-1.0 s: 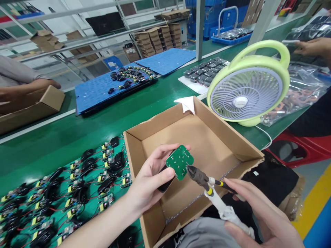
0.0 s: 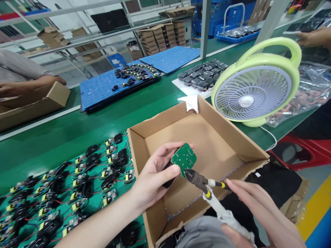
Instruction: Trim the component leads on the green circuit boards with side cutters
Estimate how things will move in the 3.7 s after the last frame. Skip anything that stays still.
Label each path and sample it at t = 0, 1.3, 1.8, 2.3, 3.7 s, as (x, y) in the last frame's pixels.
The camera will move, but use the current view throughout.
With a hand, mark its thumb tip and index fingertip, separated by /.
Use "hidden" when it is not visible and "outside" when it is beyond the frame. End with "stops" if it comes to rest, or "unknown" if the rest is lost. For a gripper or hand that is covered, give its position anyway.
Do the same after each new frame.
left hand: (183, 164)/(184, 146) (182, 168)/(185, 148) (183, 172)/(185, 149) stops

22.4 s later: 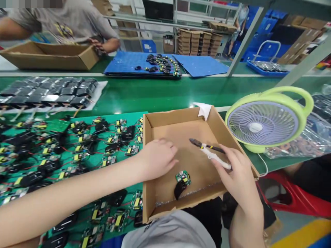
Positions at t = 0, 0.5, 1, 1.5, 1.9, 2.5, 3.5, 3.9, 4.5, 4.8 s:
side cutters with white-wrapped handle: (204, 147) (329, 198) (313, 189) (292, 183) (264, 175) (216, 166) stops
small green circuit board with black plug: (182, 181) (184, 177) (187, 174) (190, 158) (199, 152) (196, 145) stops
left hand: (175, 159)/(170, 158) (190, 195)/(194, 174) (185, 182)/(186, 167) (196, 158)/(190, 155) (204, 153)/(200, 148) (197, 152)/(195, 146) (195, 155)/(200, 141) (190, 153)/(201, 142) stops
right hand: (215, 159)/(218, 146) (304, 226)/(312, 197) (310, 214)/(284, 191) (287, 209)/(273, 184) (252, 196)/(255, 173) (231, 190)/(236, 167) (234, 191)/(237, 164) (232, 191)/(233, 164) (232, 187)/(230, 166) (227, 191)/(225, 169)

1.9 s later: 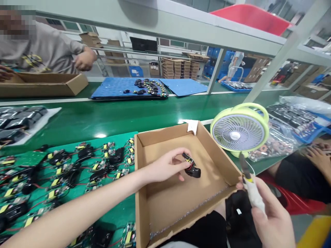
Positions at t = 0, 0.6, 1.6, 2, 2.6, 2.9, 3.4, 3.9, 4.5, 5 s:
side cutters with white-wrapped handle: (248, 176) (208, 176) (205, 174) (206, 177) (208, 174) (206, 176) (206, 179) (206, 181) (206, 182) (205, 183)
small green circuit board with black plug: (190, 165) (187, 158) (187, 161) stops
left hand: (194, 165)/(191, 161) (188, 165)/(186, 160) (187, 168)/(190, 154) (182, 167)/(191, 155) (182, 166)/(192, 154) (181, 166)/(191, 154) (181, 165)/(191, 154) (181, 165)/(191, 154) (180, 166)/(190, 154) (178, 165)/(190, 155)
right hand: (242, 199)/(241, 176) (224, 198)/(224, 173) (227, 198)/(224, 170) (225, 198)/(222, 172) (225, 194)/(219, 173) (220, 200)/(216, 178) (221, 207)/(218, 178) (222, 212)/(217, 189) (226, 214)/(219, 188) (224, 211)/(220, 195)

